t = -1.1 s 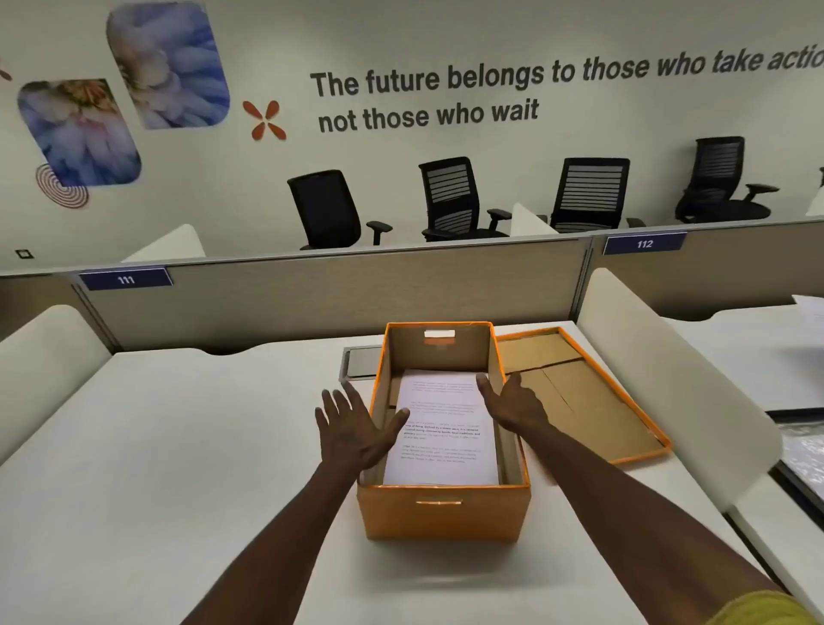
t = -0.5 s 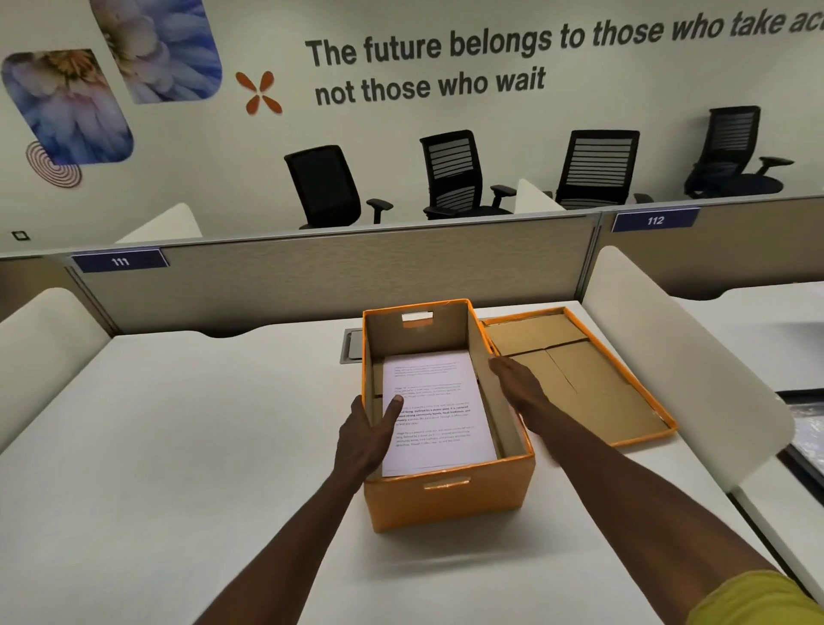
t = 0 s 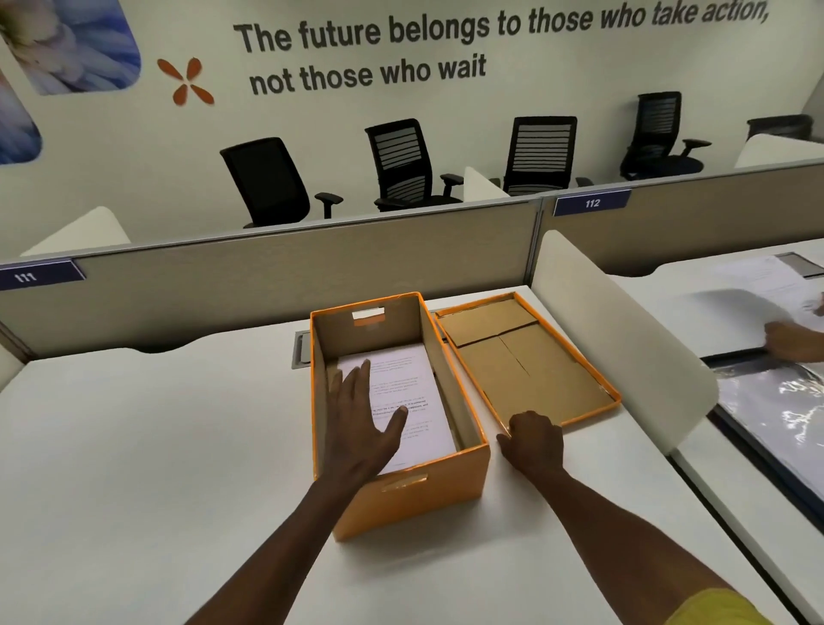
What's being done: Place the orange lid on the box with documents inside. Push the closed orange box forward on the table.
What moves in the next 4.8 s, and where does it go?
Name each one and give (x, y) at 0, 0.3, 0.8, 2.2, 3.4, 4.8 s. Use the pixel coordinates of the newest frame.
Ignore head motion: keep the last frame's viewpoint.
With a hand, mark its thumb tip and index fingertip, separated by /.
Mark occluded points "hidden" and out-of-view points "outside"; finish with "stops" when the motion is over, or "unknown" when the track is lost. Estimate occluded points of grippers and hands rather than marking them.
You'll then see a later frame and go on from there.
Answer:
orange box lid: (525, 361) (524, 353) (516, 353) (541, 260) (391, 349) (383, 381)
left hand: (404, 406)/(366, 364) (441, 395)/(426, 363) (501, 345)/(490, 356) (502, 315)/(479, 267) (292, 352)/(307, 341) (319, 376)/(307, 367)
right hand: (500, 430)/(514, 429) (507, 412)/(507, 413) (532, 405)/(538, 398) (561, 282)/(593, 247) (464, 303)/(455, 284) (417, 373)/(435, 339)

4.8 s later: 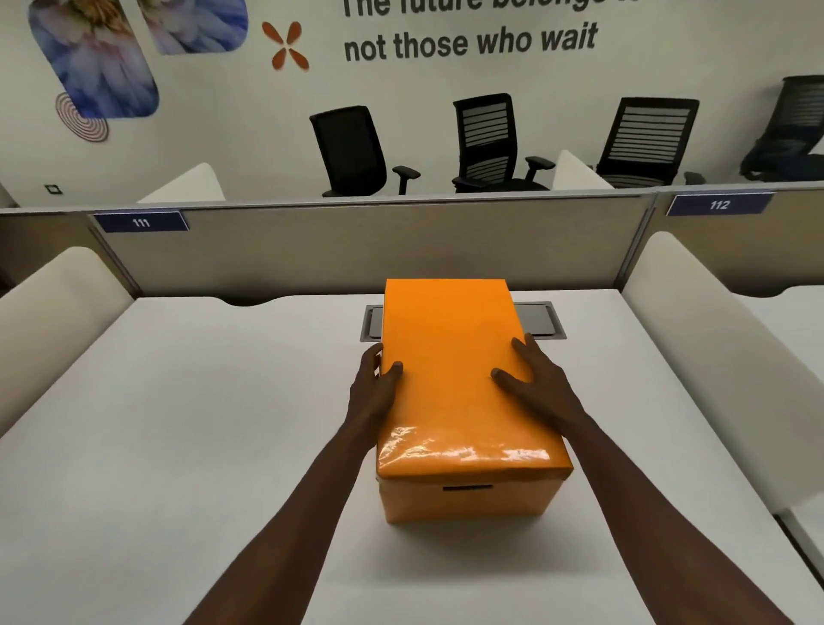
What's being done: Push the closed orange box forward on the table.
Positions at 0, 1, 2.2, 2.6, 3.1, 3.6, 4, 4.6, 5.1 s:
orange cardboard box: (469, 499) (469, 499) (469, 499) (469, 499) (466, 499) (430, 504) (306, 487) (79, 430) (45, 433)
orange box lid: (460, 374) (450, 379) (460, 389) (460, 375) (455, 376) (423, 376) (291, 364) (69, 323) (55, 330)
left hand: (396, 358)/(383, 346) (421, 320)/(396, 300) (426, 292)/(407, 275) (407, 369)/(375, 352) (432, 497)/(406, 417) (383, 487)/(352, 413) (246, 474)/(202, 405) (14, 424)/outside outside
right hand: (496, 371)/(518, 337) (490, 429)/(521, 380) (491, 305)/(511, 283) (528, 385)/(553, 353) (505, 496)/(532, 423) (464, 500)/(501, 424) (336, 471)/(366, 393) (106, 406)/(141, 343) (60, 415)/(98, 359)

